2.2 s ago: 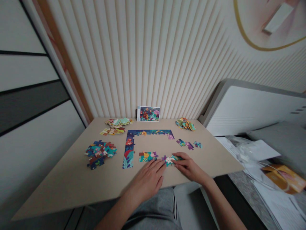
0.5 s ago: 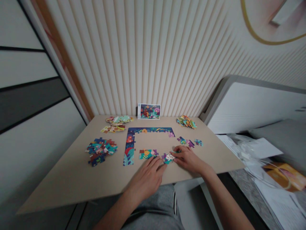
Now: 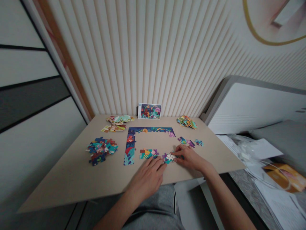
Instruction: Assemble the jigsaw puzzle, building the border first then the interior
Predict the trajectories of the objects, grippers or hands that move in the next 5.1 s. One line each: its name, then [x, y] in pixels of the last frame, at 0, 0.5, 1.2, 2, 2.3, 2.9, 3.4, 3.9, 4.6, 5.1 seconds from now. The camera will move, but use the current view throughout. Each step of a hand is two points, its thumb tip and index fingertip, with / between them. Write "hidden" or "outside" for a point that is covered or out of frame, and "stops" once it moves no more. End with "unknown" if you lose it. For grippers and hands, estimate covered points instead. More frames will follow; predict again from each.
orange flower puzzle section: [149, 153] [149, 153] [150, 154] [153, 157] stops
pink and purple puzzle piece: [191, 143] [191, 143] [191, 143] [191, 143] [191, 143] [191, 144] [193, 146] [192, 145] [191, 144] [162, 149]
left hand: [163, 175]/[169, 165] [163, 174]/[169, 165] [159, 170]/[159, 159] [164, 176]/[166, 165] [164, 176]/[166, 164] [164, 178]/[166, 170] [164, 179]/[166, 174] stops
right hand: [175, 160]/[170, 154] [175, 160]/[169, 155] [170, 162]/[165, 156] [170, 163]/[165, 162] [175, 161]/[169, 156] [192, 149]/[190, 144] [194, 148]/[193, 144] [195, 147]/[193, 143] [191, 139]/[190, 139] [162, 146]/[164, 145]

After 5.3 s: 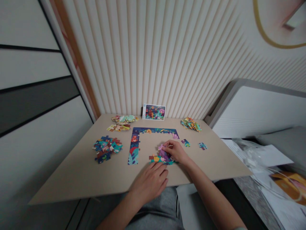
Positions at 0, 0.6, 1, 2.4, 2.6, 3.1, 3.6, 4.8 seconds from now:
pink and purple puzzle piece: [162, 151] [165, 150] [170, 148] [179, 144] [180, 145] [179, 149] [179, 149] [174, 144]
green and navy puzzle piece: [186, 143] [186, 143] [186, 143] [186, 143] [186, 143] [186, 143] [188, 143] [178, 144]
right hand: [162, 148]/[164, 147] [165, 146]/[167, 147] [171, 145]/[173, 146] [182, 140]/[182, 140] [184, 142]/[182, 142] [196, 142]/[195, 141] [188, 145]/[189, 142] [178, 145]/[175, 139]

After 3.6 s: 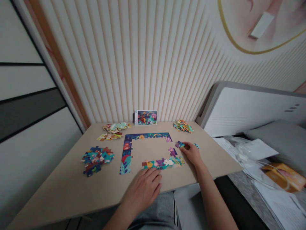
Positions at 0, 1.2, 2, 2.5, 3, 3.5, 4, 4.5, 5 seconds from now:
pink and purple puzzle piece: [173, 152] [166, 147] [158, 148] stops
green and navy puzzle piece: [180, 145] [170, 147] [169, 142] [175, 152] stops
blue leaf puzzle piece: [197, 146] [197, 146] [197, 146] [197, 146] [197, 146] [197, 146] [196, 147] [188, 145] [176, 140]
right hand: [181, 147]/[182, 144] [171, 148]/[168, 143] [172, 142]/[170, 139] [178, 152]/[179, 155] [180, 155]/[180, 153] [178, 156]/[174, 155] [196, 148]/[198, 147] [190, 144]/[189, 143] [179, 140]/[178, 139]

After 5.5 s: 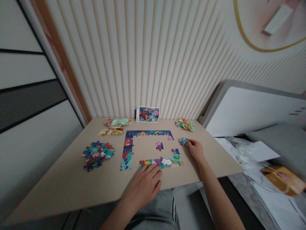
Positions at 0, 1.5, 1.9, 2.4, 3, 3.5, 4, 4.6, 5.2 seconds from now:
pink and purple puzzle piece: [159, 146] [174, 146] [173, 147] [173, 147] [172, 144] [171, 142] stops
right hand: [188, 141]/[185, 141] [175, 143]/[176, 143] [174, 144]/[174, 141] [173, 146]/[174, 143] [172, 144]/[172, 139] [171, 144]/[170, 142] [170, 145]/[169, 143] [170, 141]/[170, 140] [170, 141]/[170, 141]

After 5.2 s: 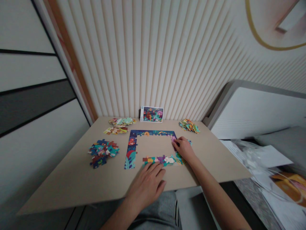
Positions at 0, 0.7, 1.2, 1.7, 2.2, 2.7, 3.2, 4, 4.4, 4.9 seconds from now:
blue leaf puzzle piece: [190, 142] [190, 142] [190, 142] [190, 142] [189, 143] [180, 144] [170, 149] [172, 143] [184, 138] [173, 144]
left hand: [165, 182]/[167, 174] [165, 182]/[167, 174] [165, 182]/[167, 174] [165, 183]/[167, 173] [164, 183]/[167, 174] [164, 183]/[167, 174] [164, 183]/[167, 174] [164, 183]/[167, 174] [164, 183]/[167, 174] [164, 184]/[166, 180]
right hand: [173, 142]/[173, 142] [174, 142]/[175, 140] [174, 142]/[174, 143] [191, 140]/[188, 138] [188, 144]/[191, 142] [184, 141]/[182, 137] [173, 146]/[170, 144] [176, 145]/[173, 138] [185, 139]/[186, 133] [178, 142]/[176, 139]

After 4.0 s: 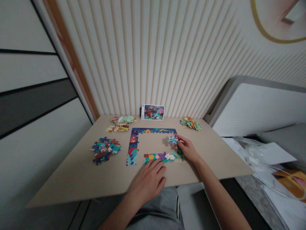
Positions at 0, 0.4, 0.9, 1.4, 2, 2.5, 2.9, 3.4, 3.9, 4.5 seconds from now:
blue leaf puzzle piece: [173, 140] [184, 134] [174, 141] [146, 152] [135, 155] [141, 157] [140, 161] [136, 161] [137, 160] [139, 159]
left hand: [165, 179]/[168, 170] [165, 179]/[168, 170] [165, 180]/[167, 175] [130, 163]/[134, 157] [130, 164]/[134, 158] [131, 164]/[134, 158] [131, 164]/[135, 158] [131, 164]/[135, 158] stops
right hand: [177, 142]/[174, 135] [186, 136]/[187, 130] [179, 139]/[177, 136] [152, 147]/[150, 145] [143, 150]/[142, 151] [147, 155]/[149, 157] [142, 154]/[137, 158] [141, 167]/[138, 161] [144, 165]/[138, 163] [147, 163]/[143, 156]

